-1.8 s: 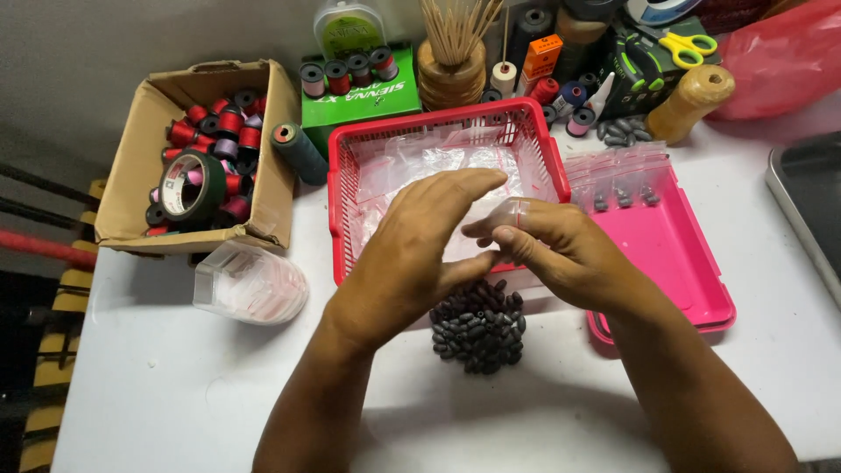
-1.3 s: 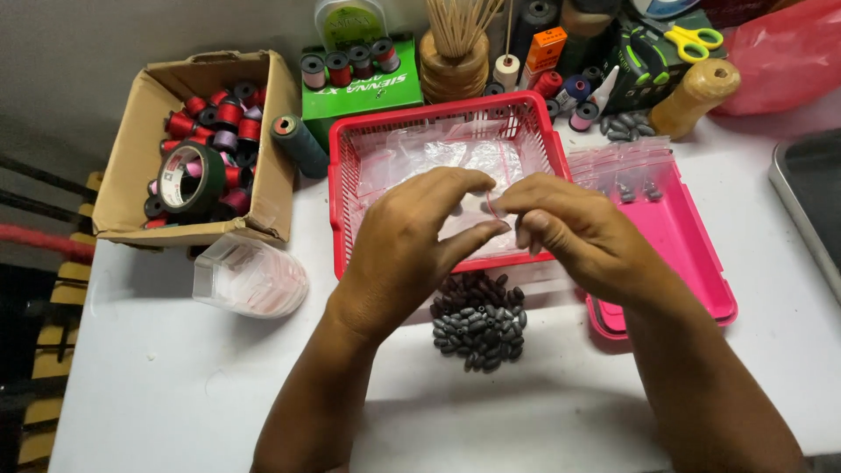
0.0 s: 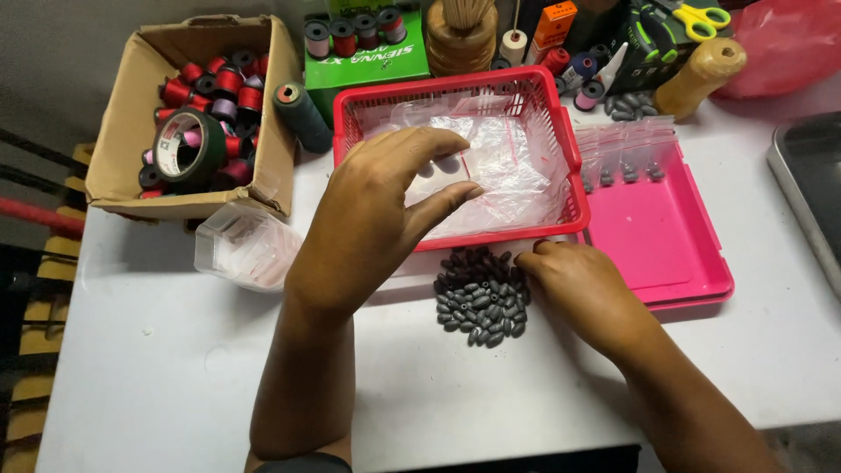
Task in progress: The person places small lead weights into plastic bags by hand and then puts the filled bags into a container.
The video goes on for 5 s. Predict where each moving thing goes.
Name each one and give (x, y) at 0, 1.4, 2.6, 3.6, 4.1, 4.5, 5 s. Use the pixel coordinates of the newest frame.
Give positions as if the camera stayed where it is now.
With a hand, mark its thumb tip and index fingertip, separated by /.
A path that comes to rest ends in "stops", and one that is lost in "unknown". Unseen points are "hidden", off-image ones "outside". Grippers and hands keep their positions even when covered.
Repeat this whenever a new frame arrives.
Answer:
small clear zip bag: (447, 169) (525, 175) (536, 182) (518, 156) stops
few gray oval lead weights: hidden (550, 175) (535, 204) (514, 167) stops
left hand: (482, 193)/(466, 150) (549, 193)/(540, 150) (541, 197)/(544, 187) (515, 161)/(512, 156) (513, 163)/(510, 157) stops
right hand: (536, 283)/(532, 278) (561, 183)/(551, 164) (568, 179)/(557, 174) (532, 161)/(521, 151) (532, 154)/(526, 154) (530, 154)/(520, 146) (529, 157)/(522, 145)

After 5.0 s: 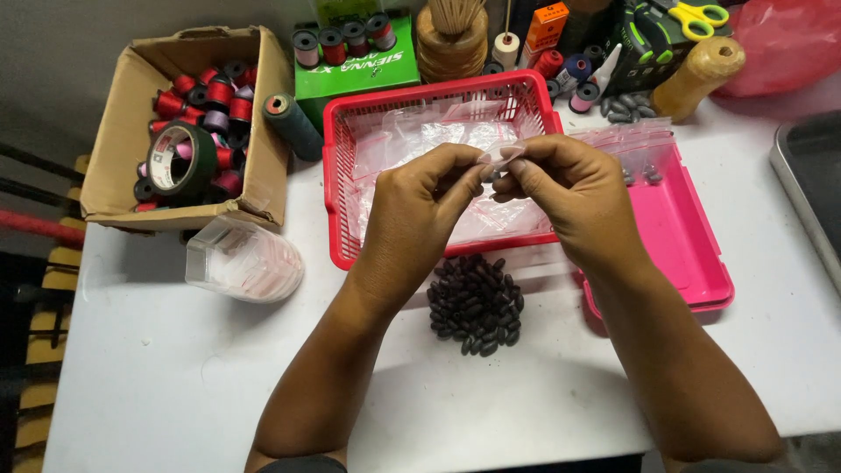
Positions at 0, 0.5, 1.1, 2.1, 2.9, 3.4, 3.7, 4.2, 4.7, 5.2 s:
small clear zip bag: (501, 164) (498, 166) (501, 170) (503, 176) (495, 163) (508, 141) (503, 155) (500, 162) (503, 164) (500, 177)
left hand: (489, 174)/(489, 169) (493, 173)/(495, 168) (496, 175)/(497, 169) (501, 180)/(501, 172) (478, 156)/(480, 153) (497, 182)/(513, 140) (488, 160)/(482, 136) (491, 166)/(494, 164) (488, 164)/(496, 164) (496, 172)/(501, 172)
right hand: (513, 165)/(506, 154) (510, 165)/(500, 165) (500, 178)/(504, 170) (512, 170)/(509, 174) (521, 162)/(515, 154) (512, 165)/(506, 145) (514, 161)/(498, 147) (513, 158)/(503, 150) (506, 169)/(504, 151) (502, 175)/(500, 165)

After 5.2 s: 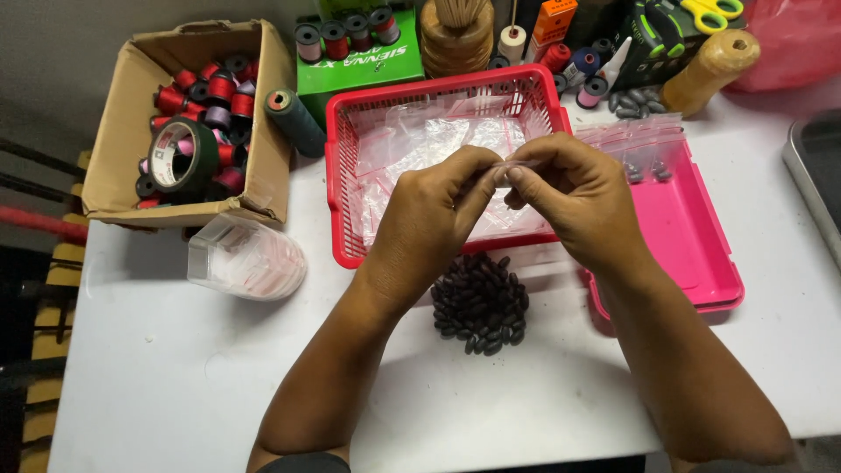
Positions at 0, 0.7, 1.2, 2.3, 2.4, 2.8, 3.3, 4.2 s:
small clear zip bag: (506, 175) (507, 178) (508, 177) (649, 124) (648, 126) (645, 136) (544, 175) (668, 151)
few gray oval lead weights: hidden hidden hidden (654, 109) (655, 114) (660, 131) (530, 177) (668, 174)
left hand: (503, 169)/(508, 170) (497, 168)/(505, 173) (494, 169)/(502, 173) (480, 167)/(474, 156) (481, 169)/(475, 159) (481, 178)/(475, 167) (485, 183)/(480, 173) (446, 173)/(447, 178)
right hand: (508, 173)/(506, 163) (511, 172)/(510, 171) (522, 167)/(520, 169) (607, 132)/(602, 171) (554, 151)/(553, 182) (585, 138)/(565, 158) (554, 164)/(552, 199) (655, 144)/(663, 144)

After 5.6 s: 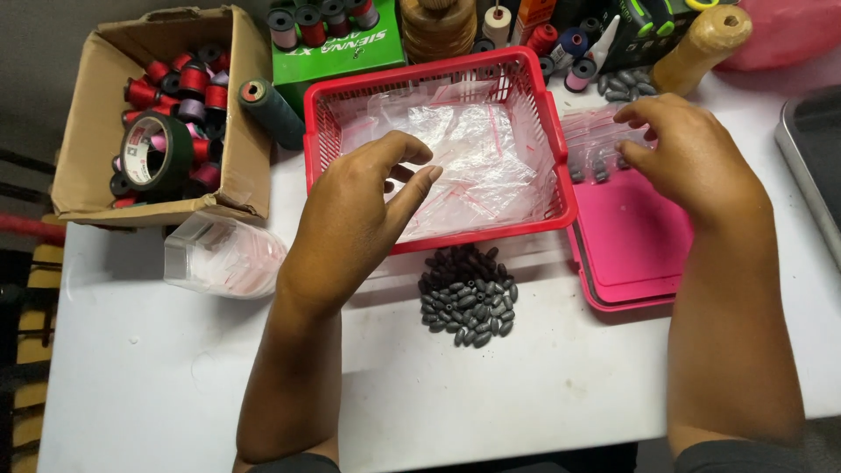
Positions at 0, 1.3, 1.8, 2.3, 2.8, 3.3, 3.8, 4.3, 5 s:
small clear zip bag: hidden hidden hidden hidden (211, 235) (296, 149) (506, 151) (511, 170) (499, 170)
left hand: (437, 171)/(427, 170) (343, 155)/(335, 143) (207, 239)/(205, 251) (225, 259)/(235, 239) (182, 248)/(197, 246) (284, 157)/(286, 150) (499, 171)/(480, 161) (499, 178)/(484, 182) (480, 155)/(482, 187)
right hand: (630, 151)/(619, 124) (615, 163)/(630, 176) (625, 143)/(633, 140) (631, 133)/(634, 126) (636, 128)/(638, 123) (618, 135)/(619, 130) (517, 181)/(521, 155) (511, 188)/(515, 176) (512, 198)/(519, 170)

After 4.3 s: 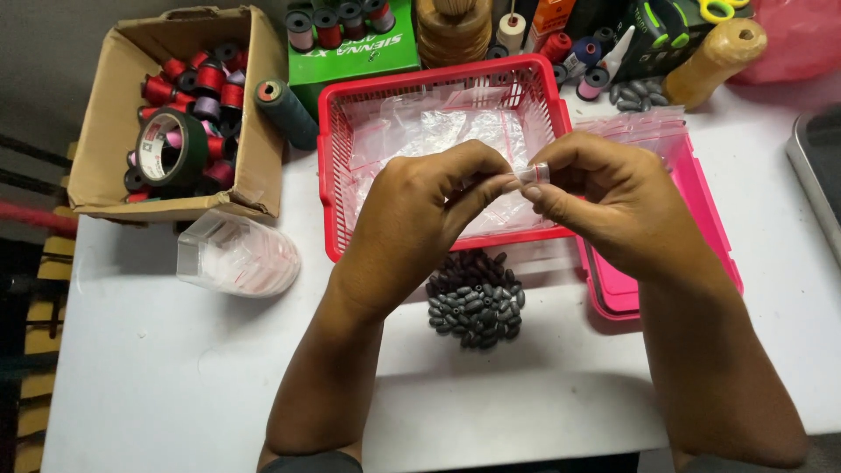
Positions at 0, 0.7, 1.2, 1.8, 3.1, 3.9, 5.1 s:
small clear zip bag: (528, 176) (518, 176) (529, 164) (530, 170) (540, 168) (523, 182) (527, 194)
left hand: (518, 184)/(503, 188) (501, 161)/(501, 192) (502, 159)/(529, 159) (490, 156)/(511, 134) (518, 187)/(515, 149) (488, 162)/(494, 156) (549, 213)/(547, 173)
right hand: (527, 194)/(531, 182) (529, 204)/(537, 177) (547, 173)/(545, 163) (535, 192)/(506, 172) (549, 188)/(509, 168) (526, 206)/(492, 186) (595, 209)/(509, 211)

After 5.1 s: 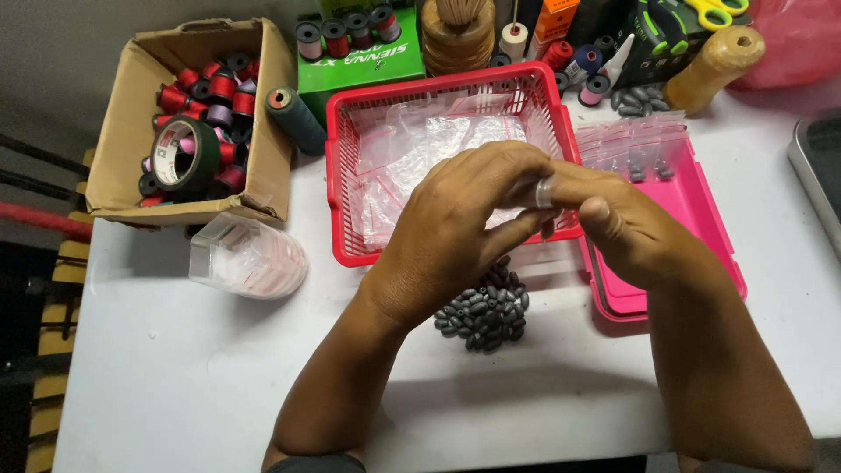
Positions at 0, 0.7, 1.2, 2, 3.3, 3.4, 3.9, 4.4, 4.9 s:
small clear zip bag: (528, 194) (436, 162) (468, 194) (483, 180) (535, 196) (538, 192) (534, 194) (531, 197) (526, 156)
few gray oval lead weights: hidden hidden hidden hidden (535, 200) (530, 208) (519, 217) (514, 198) (509, 180)
left hand: (549, 212)/(547, 174) (472, 177)/(452, 139) (503, 218)/(497, 173) (520, 201)/(507, 151) (569, 224)/(555, 149) (562, 231)/(554, 143) (551, 226)/(559, 168) (547, 228)/(545, 190) (536, 187)/(523, 182)
right hand: (593, 206)/(511, 212) (521, 259)/(514, 256) (522, 281)/(514, 270) (517, 281)/(511, 272) (556, 214)/(541, 201) (567, 205)/(545, 186) (560, 204)/(543, 188) (561, 203)/(547, 194) (540, 195)/(546, 191)

